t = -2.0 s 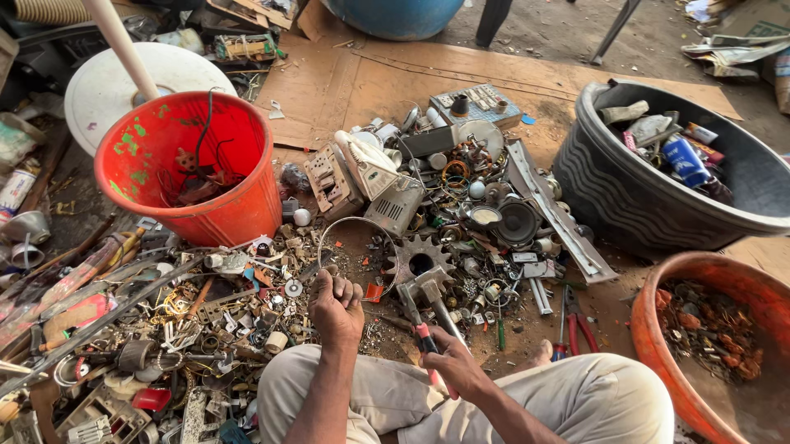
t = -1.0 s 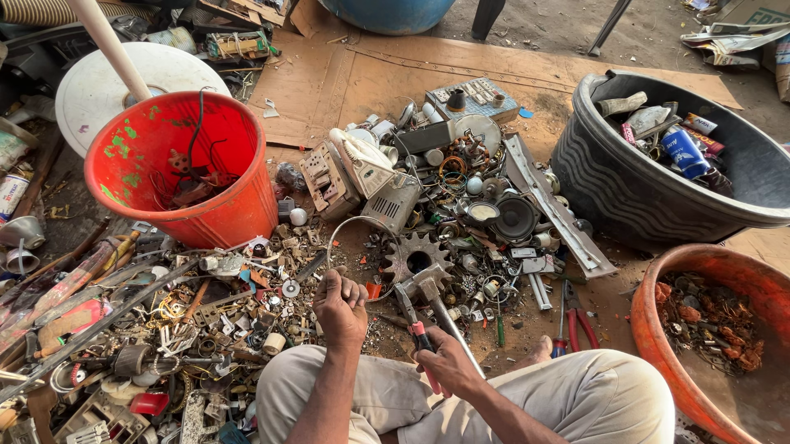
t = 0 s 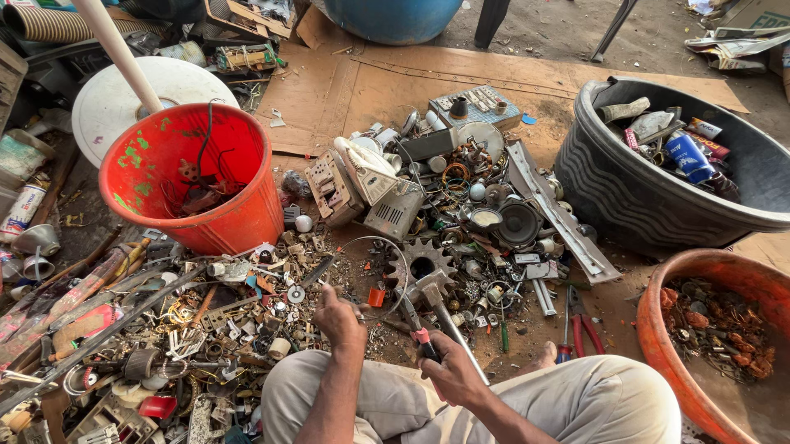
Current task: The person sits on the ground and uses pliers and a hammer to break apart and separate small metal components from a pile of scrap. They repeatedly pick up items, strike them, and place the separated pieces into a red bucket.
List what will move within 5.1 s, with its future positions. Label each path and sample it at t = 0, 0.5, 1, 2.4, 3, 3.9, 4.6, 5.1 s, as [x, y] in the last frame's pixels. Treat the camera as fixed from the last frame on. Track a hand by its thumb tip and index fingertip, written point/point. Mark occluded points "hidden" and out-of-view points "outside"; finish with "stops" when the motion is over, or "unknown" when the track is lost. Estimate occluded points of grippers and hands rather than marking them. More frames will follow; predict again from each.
thin metal ring strip: [377, 238] [352, 237] [360, 234] [384, 231] [370, 228] [362, 235] [424, 270] [348, 248]
red and black handled pliers: [422, 337] [418, 345] [415, 348] [422, 345] [415, 347] [421, 349] [443, 323] [419, 336]
left hand: [323, 287]/[342, 286] [313, 282]/[327, 283] [332, 283]/[339, 283] [361, 291]/[364, 290] [341, 283]/[344, 283] [315, 288]/[331, 285] [413, 297]/[405, 318] [344, 273]/[355, 276]
right hand: [421, 361]/[419, 353] [420, 374]/[419, 371] [415, 373]/[419, 373] [409, 358]/[410, 353] [411, 368]/[405, 352] [409, 366]/[408, 356] [435, 339]/[428, 333] [421, 360]/[418, 343]

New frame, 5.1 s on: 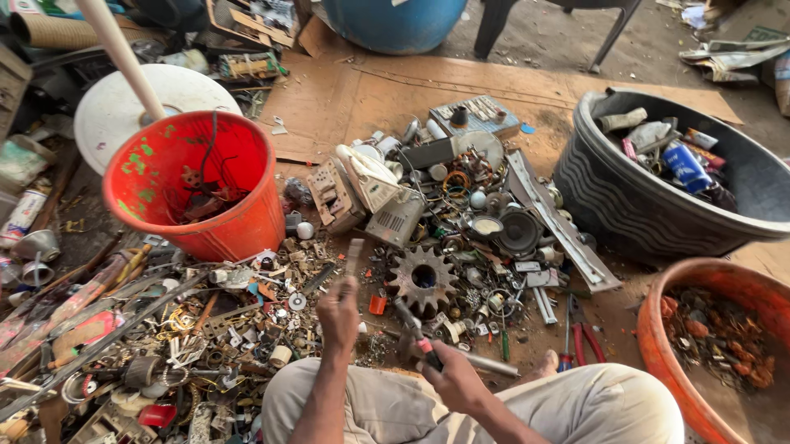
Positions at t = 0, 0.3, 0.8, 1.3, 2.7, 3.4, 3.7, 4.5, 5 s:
thin metal ring strip: [353, 257] [411, 277] [414, 283] [415, 277] [412, 289] [399, 301] [404, 307] [411, 283] [415, 285]
red and black handled pliers: [423, 345] [440, 330] [443, 325] [445, 326] [444, 336] [452, 355] [460, 376] [448, 324] [448, 322]
left hand: [349, 281]/[360, 285] [390, 296]/[391, 302] [398, 302]/[398, 308] [393, 296]/[395, 314] [377, 292]/[379, 307] [379, 297]/[378, 303] [388, 297]/[394, 312] [399, 287]/[387, 298] [403, 289]/[391, 301]
right hand: [425, 369]/[422, 352] [442, 355]/[429, 331] [444, 347]/[432, 328] [443, 348]/[435, 327] [453, 357]/[457, 349] [465, 396]/[441, 368] [473, 417]/[448, 380] [457, 348]/[441, 330] [461, 350]/[449, 337]

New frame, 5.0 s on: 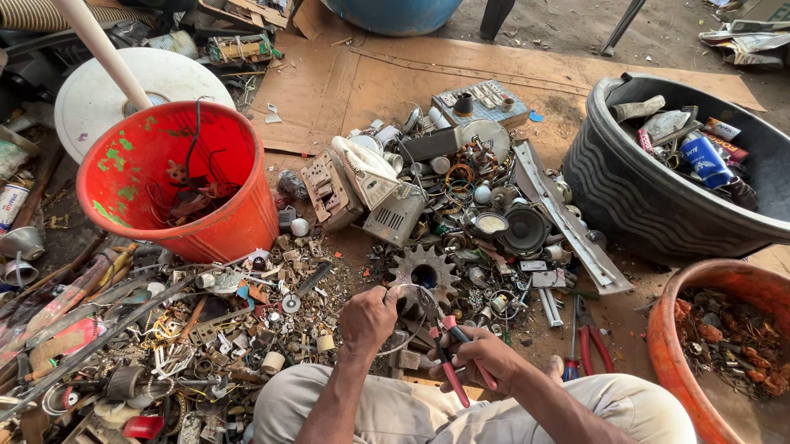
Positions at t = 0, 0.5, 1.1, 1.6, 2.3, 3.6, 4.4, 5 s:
thin metal ring strip: [410, 286] [410, 286] [388, 321] [377, 323] [407, 386] [439, 288] [721, 322] [478, 210]
red and black handled pliers: [444, 327] [444, 331] [441, 377] outside hidden [434, 354] stops
left hand: [398, 290]/[385, 302] [399, 293]/[388, 304] [364, 281]/[360, 302] [331, 265]/[338, 289] [288, 280]/[315, 302] [410, 299]/[387, 279] [301, 290]/[310, 301] [44, 329]/[35, 343]
right hand: [458, 357]/[445, 343] [447, 361]/[438, 352] [463, 422]/[446, 412] outside/[467, 418] [523, 440]/[506, 414] [425, 321]/[420, 329] [647, 302]/[628, 297] [537, 254]/[528, 254]

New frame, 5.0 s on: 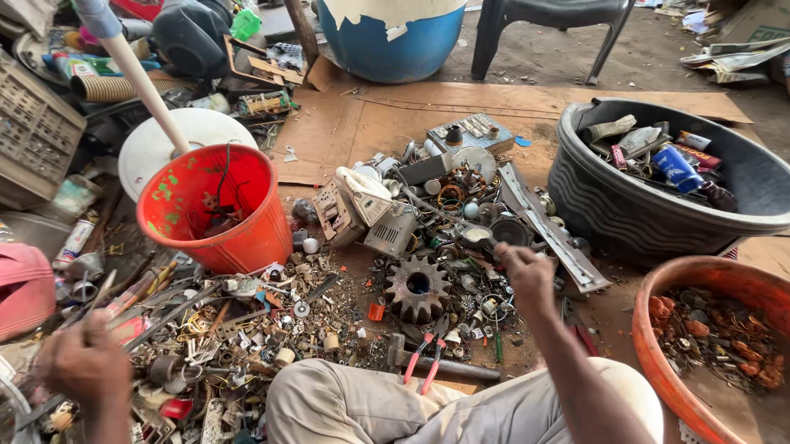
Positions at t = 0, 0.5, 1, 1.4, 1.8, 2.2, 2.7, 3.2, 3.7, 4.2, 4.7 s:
thin metal ring strip: [451, 218] [418, 321] [454, 313] [453, 313] [413, 351] [418, 343] [431, 332] [673, 162] hidden hidden hidden
small round metal component: hidden hidden hidden hidden hidden hidden hidden hidden [423, 244] [438, 274] [399, 305]
left hand: [109, 320]/[101, 333] [425, 337]/[396, 300] [465, 335]/[462, 342] [433, 336]/[420, 343] [410, 356]/[389, 362] [412, 358]/[407, 371] [425, 346]/[444, 335] [369, 302]/[373, 303] [386, 303]/[383, 303] [408, 303]/[399, 285] [406, 317]/[396, 300]
right hand: [503, 252]/[496, 253] [436, 322]/[439, 321] [468, 292]/[472, 300] [480, 276]/[475, 280] [423, 357]/[436, 352] [414, 346]/[415, 342] [426, 320]/[417, 306] [717, 142]/[690, 154] [423, 252]/[421, 246] [454, 272]/[440, 273] [449, 352]/[454, 350]

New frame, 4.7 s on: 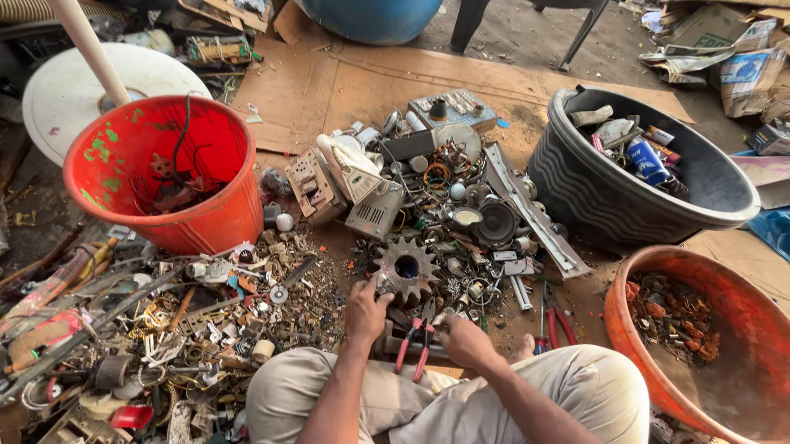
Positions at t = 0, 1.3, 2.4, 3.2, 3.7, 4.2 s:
steel-handled hammer: [426, 350] [444, 288] [424, 302] [434, 325] [442, 361] [442, 361]
small round metal component: [384, 287] [388, 287] [383, 293] [369, 301] [370, 300] [410, 290]
left hand: [392, 300]/[380, 281] [394, 299]/[380, 281] [385, 302]/[378, 285] [362, 273]/[370, 281] [370, 281]/[373, 285] [401, 290]/[409, 280]
right hand: [436, 336]/[440, 333] [445, 318]/[445, 325] [434, 322]/[434, 345] [424, 344]/[448, 354] [408, 269]/[413, 269] [421, 282]/[410, 283]

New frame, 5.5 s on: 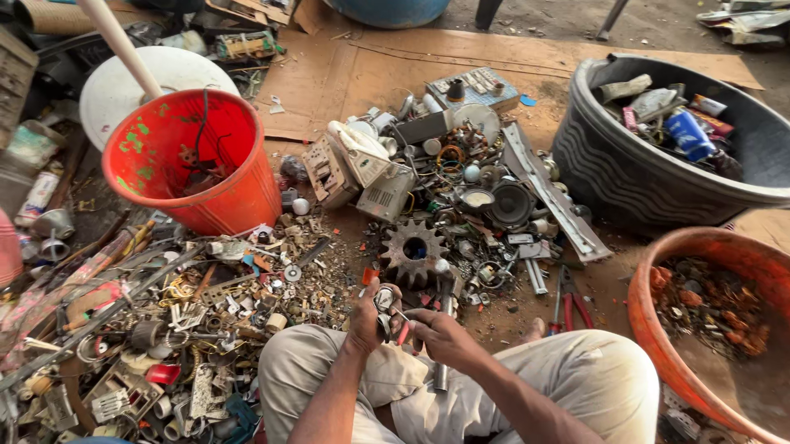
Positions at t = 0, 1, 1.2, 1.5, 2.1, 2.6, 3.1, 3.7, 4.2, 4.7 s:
left hand: [374, 279]/[397, 294] [384, 284]/[403, 300] [385, 289]/[403, 304] [385, 288]/[401, 304] [383, 288]/[401, 305] [384, 286]/[400, 303] [385, 286]/[402, 302] [385, 288]/[400, 303] [384, 288]/[400, 305] [397, 294]/[407, 307]
right hand: [410, 323]/[399, 321] [411, 321]/[404, 316] [410, 323]/[401, 321] [411, 332]/[408, 308] [415, 316]/[426, 319] [418, 330]/[415, 315] [417, 318]/[419, 319] [416, 326]/[417, 322] [421, 326]/[417, 309] [419, 321]/[420, 322]

